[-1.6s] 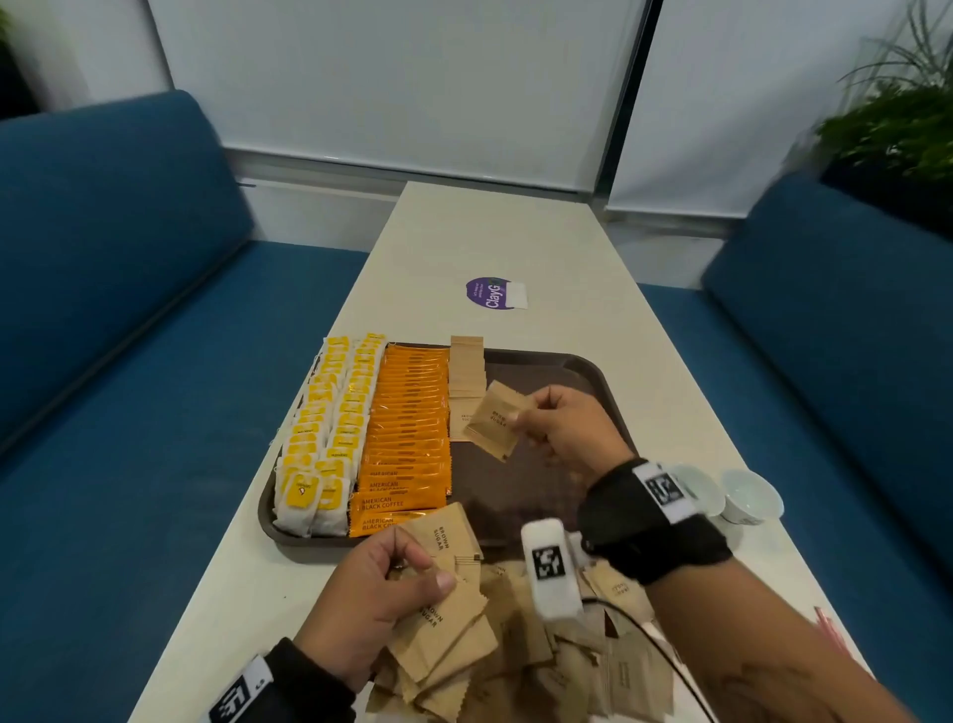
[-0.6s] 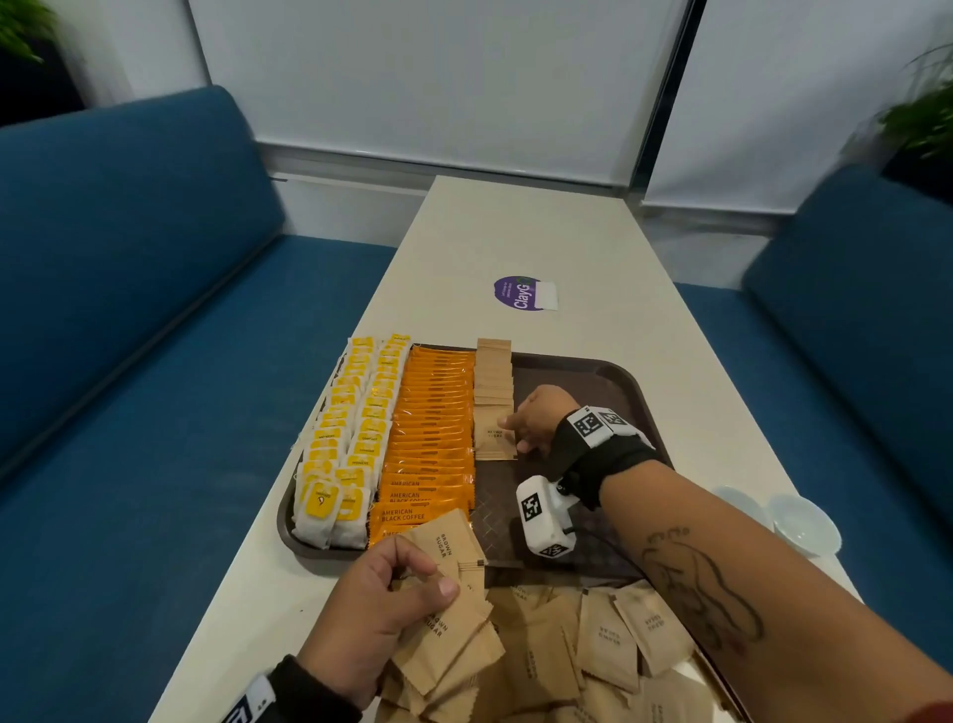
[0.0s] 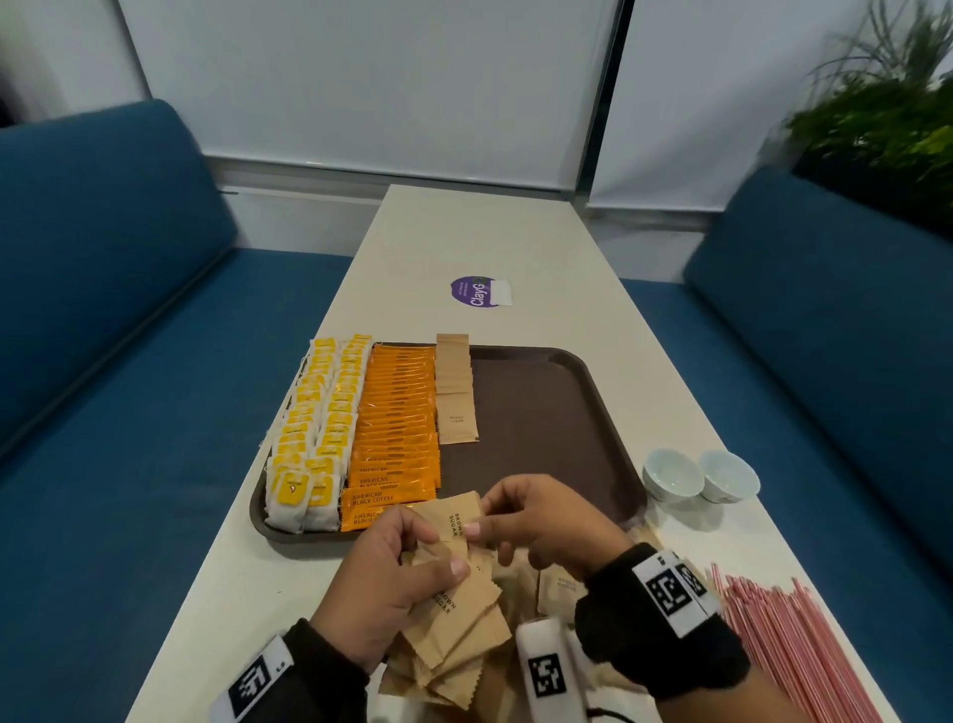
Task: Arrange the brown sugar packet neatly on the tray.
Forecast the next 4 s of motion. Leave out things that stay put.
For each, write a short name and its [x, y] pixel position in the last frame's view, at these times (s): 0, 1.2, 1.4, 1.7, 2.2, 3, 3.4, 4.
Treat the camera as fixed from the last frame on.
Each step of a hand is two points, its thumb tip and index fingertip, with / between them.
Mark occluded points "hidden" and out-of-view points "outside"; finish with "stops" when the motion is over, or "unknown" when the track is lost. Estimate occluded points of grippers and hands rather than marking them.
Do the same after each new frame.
bunch of brown sugar packets: [450, 605] [428, 589] [428, 588] [429, 588] [430, 580] [438, 536] [419, 539] [405, 537]
brown sugar packet: [451, 522] [460, 424] [457, 429] [456, 427] [458, 427] [458, 427] [458, 427] hidden
brown sugar packet: hidden hidden hidden hidden hidden [453, 526] [466, 504] [475, 435]
left hand: [462, 573]/[433, 545] [430, 555]/[411, 538] [429, 553]/[411, 534] [434, 554]/[415, 536] [422, 538]/[408, 518] [435, 523]/[448, 496] [419, 524]/[417, 497] [400, 527]/[401, 496]
right hand: [458, 527]/[474, 520] [464, 421]/[468, 407] [461, 427]/[469, 413] [450, 419]/[467, 423] [440, 473]/[457, 471] [436, 538]/[453, 511] [460, 511]/[462, 507] [478, 428]/[481, 428]

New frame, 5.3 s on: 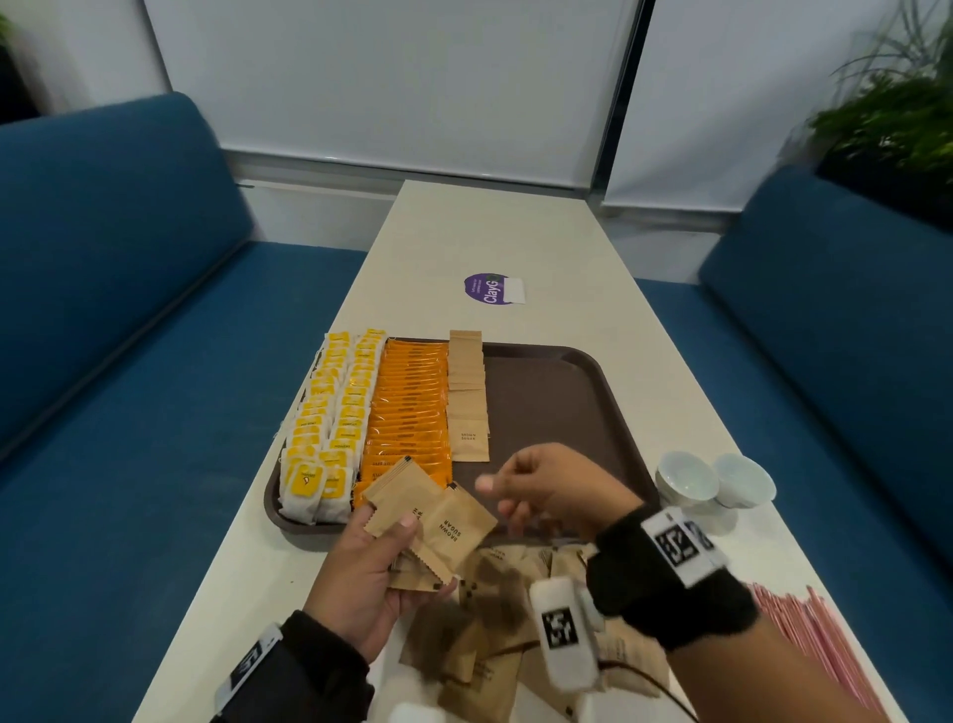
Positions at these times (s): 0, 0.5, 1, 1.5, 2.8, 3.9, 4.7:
bunch of brown sugar packets: [420, 529] [436, 539] [411, 527] [402, 520] [433, 531] [406, 540] [415, 545]
brown sugar packet: [456, 526] [474, 540] [514, 472] [491, 439] [472, 453] hidden hidden
brown sugar packet: hidden hidden hidden hidden [445, 536] [474, 458] [472, 455]
brown sugar packet: hidden hidden hidden hidden [420, 499] [398, 511] [411, 514]
left hand: [417, 518]/[421, 486] [441, 533]/[440, 498] [417, 526]/[415, 491] [404, 518]/[400, 480] [448, 529]/[434, 489] [391, 518]/[400, 491] [404, 521]/[413, 497]
right hand: [471, 482]/[489, 492] [473, 526]/[480, 532] [509, 489]/[507, 479] [483, 438]/[486, 432] [454, 562]/[474, 546] [483, 462]/[501, 476] [487, 463]/[503, 464]

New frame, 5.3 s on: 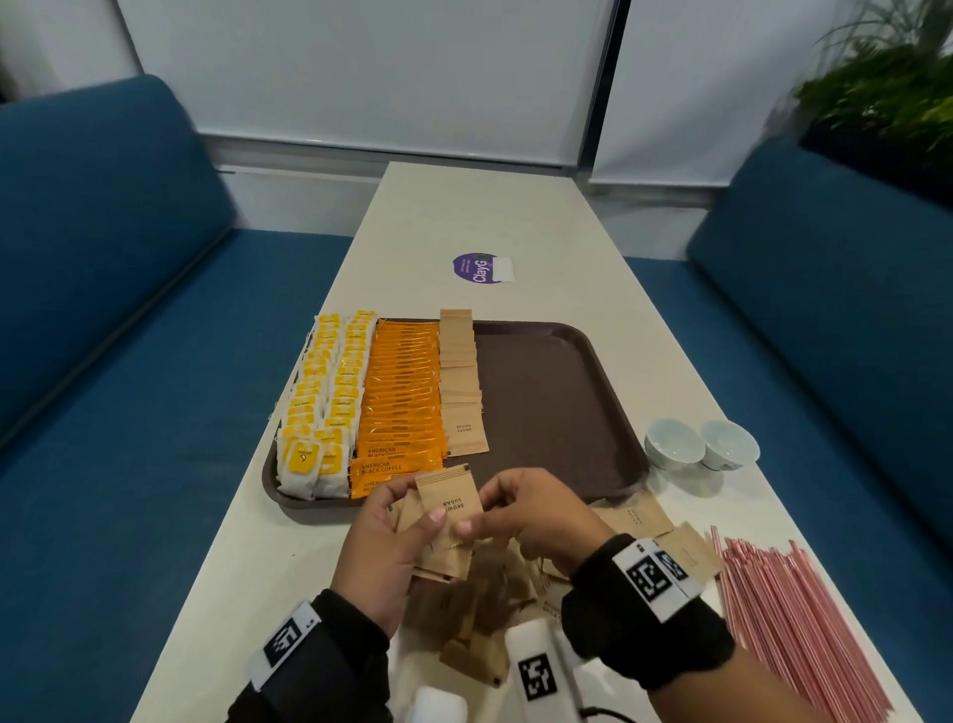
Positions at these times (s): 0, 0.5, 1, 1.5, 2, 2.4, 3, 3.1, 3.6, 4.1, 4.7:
bunch of brown sugar packets: [438, 528] [421, 526] [416, 525] [417, 527] [426, 524] [442, 531] [423, 521] [419, 519] [409, 515] [419, 513] [442, 527]
brown sugar packet: [450, 504] [510, 430] [471, 442] [466, 438] [467, 441] [467, 441] hidden hidden hidden hidden hidden
brown sugar packet: hidden [422, 533] [413, 534] [418, 538] [435, 524] [472, 518] [493, 435] [476, 442] [466, 450] stops
brown sugar packet: hidden hidden hidden hidden hidden hidden [423, 525] [419, 522] [407, 516] [430, 515] [472, 532]
left hand: [443, 510]/[429, 475] [437, 529]/[420, 479] [430, 524]/[411, 475] [420, 535]/[410, 477] [441, 530]/[420, 474] [465, 533]/[444, 488] [430, 524]/[418, 488] [425, 520]/[411, 483] [411, 518]/[397, 482] [428, 525]/[415, 483] [451, 530]/[440, 513]
right hand: [452, 525]/[470, 512] [517, 433]/[519, 423] [471, 436]/[474, 418] [462, 432]/[477, 413] [469, 485]/[479, 484] [478, 532]/[495, 527] [482, 417]/[488, 407] [471, 426]/[477, 413] [464, 439]/[473, 424] [470, 417]/[480, 420] [471, 543]/[485, 531]

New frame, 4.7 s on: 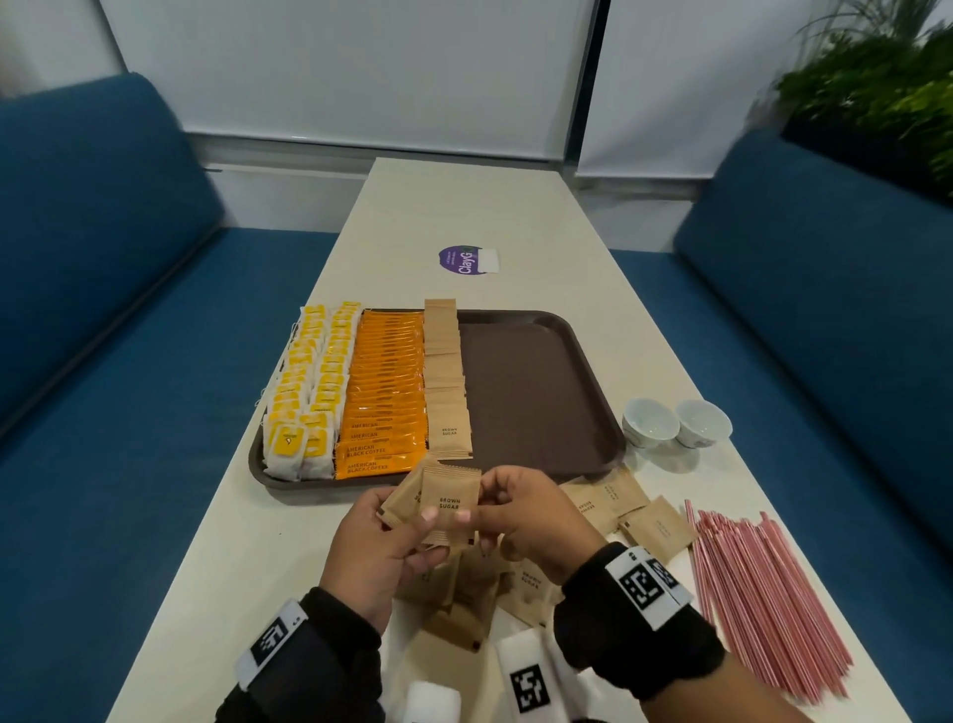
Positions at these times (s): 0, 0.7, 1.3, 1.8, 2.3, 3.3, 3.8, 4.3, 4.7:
brown sugar packet: [450, 502] [451, 437] [446, 438] [446, 438] hidden hidden hidden hidden hidden
brown sugar packet: hidden [380, 491] [403, 484] [436, 489] [450, 443] stops
bunch of brown sugar packets: [479, 589] [479, 589] [479, 589] [479, 589] [479, 589] [507, 552] [544, 554] [543, 560] [538, 541]
left hand: [432, 505]/[422, 489] [370, 483]/[370, 483] [404, 491]/[393, 481] [439, 506]/[423, 496] [388, 537]/[387, 515] [454, 604]/[432, 498] [508, 621]/[500, 496] [526, 604]/[495, 480] [543, 591]/[497, 486]
right hand: [451, 515]/[464, 504] [463, 441]/[467, 436] [462, 415]/[474, 410] [452, 515]/[465, 489] [464, 449]/[461, 440] [614, 473]/[627, 445] [566, 570]/[574, 560] [567, 601]/[530, 510] [556, 575]/[517, 514]

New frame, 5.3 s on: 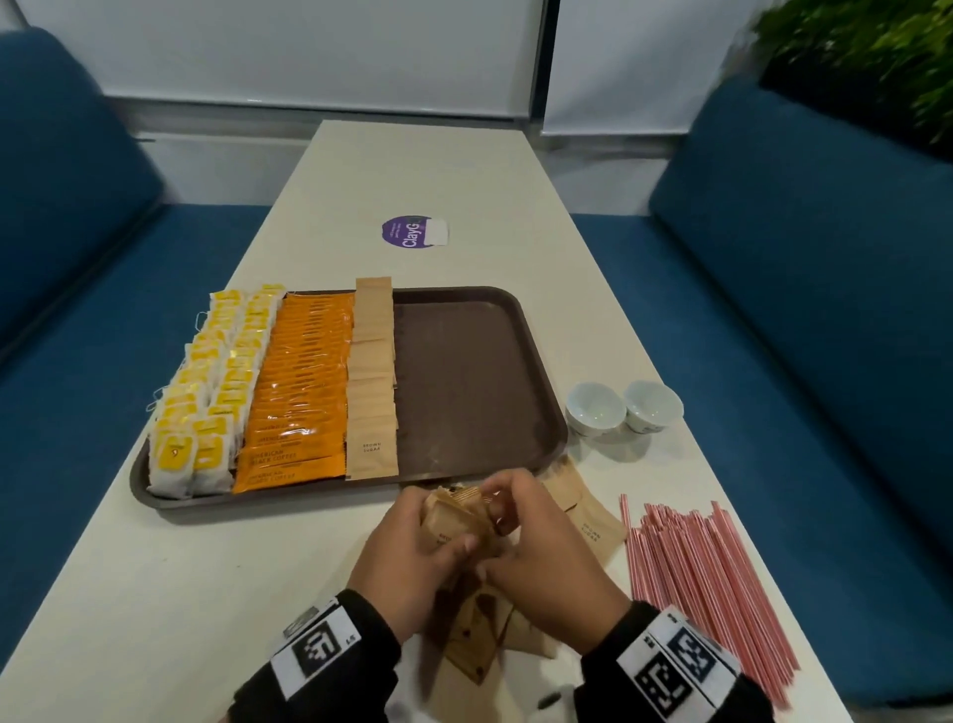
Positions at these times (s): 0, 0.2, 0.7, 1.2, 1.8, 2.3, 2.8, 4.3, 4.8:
bunch of brown sugar packets: [459, 522] [453, 524] [426, 492] [395, 480] [377, 473] [321, 472] [300, 448] [333, 486] [334, 481]
brown sugar packet: hidden hidden hidden [448, 439] [433, 396] [419, 290] [416, 300] [399, 288] hidden
brown sugar packet: hidden hidden [416, 490] [389, 464] [375, 452] [317, 451] [293, 428] [421, 316] [411, 298]
left hand: [475, 528]/[457, 507] [470, 530]/[448, 505] [450, 508]/[455, 466] [399, 469]/[419, 415] [396, 456]/[415, 423] [343, 461]/[372, 429] [275, 525]/[323, 419] [336, 465]/[363, 431] unknown
right hand: [481, 561]/[473, 494] [464, 547]/[481, 456] [434, 510]/[434, 466] [447, 450]/[448, 429] [444, 402]/[456, 402] [430, 298]/[430, 288] [439, 276]/[437, 281] [438, 324]/[432, 315] [426, 303]/[424, 293]

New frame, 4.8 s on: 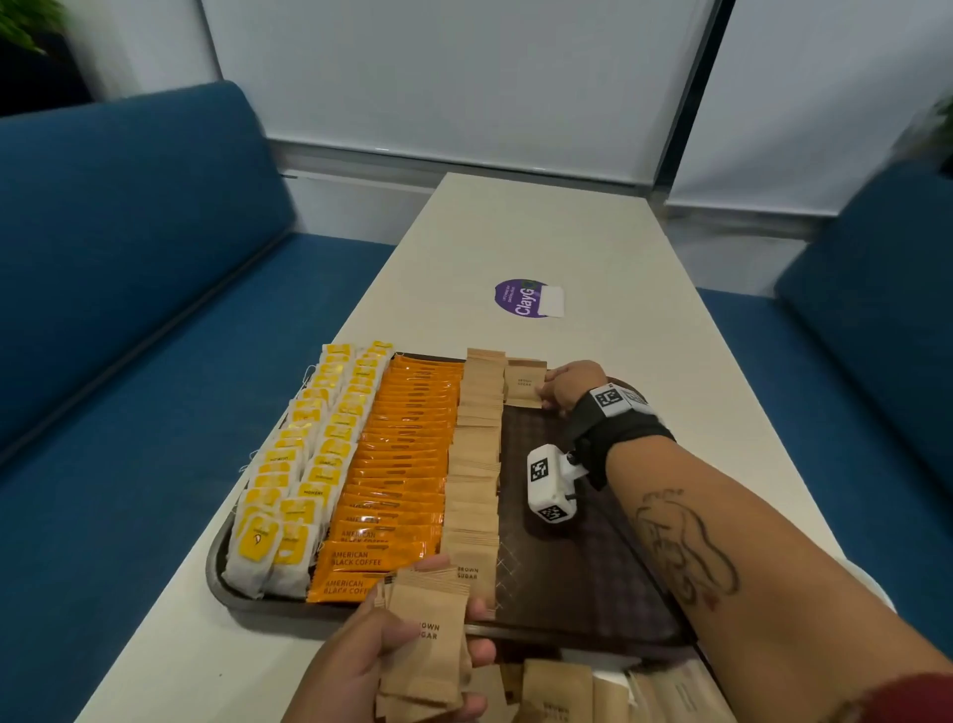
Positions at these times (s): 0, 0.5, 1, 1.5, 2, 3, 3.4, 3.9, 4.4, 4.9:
bunch of brown sugar packets: [431, 644] [431, 637] [446, 642] [438, 640] [425, 615] [457, 632] [468, 636] [434, 644] [398, 634] [410, 637]
brown sugar packet: [435, 635] [440, 626] [477, 626] [553, 425] [525, 392] [528, 408] [528, 408] [528, 408] hidden hidden
brown sugar packet: hidden hidden hidden [440, 625] [431, 599] [487, 610] [503, 618] [573, 420] [524, 402] [521, 400]
right hand: [539, 388]/[540, 378] [537, 376]/[546, 384] [483, 616]/[497, 607] [570, 430]/[568, 430] [544, 399]/[543, 386] [492, 536]/[503, 545] [510, 654]/[538, 636] [585, 414]/[582, 415] [536, 392]/[541, 398] [531, 386]/[538, 391]

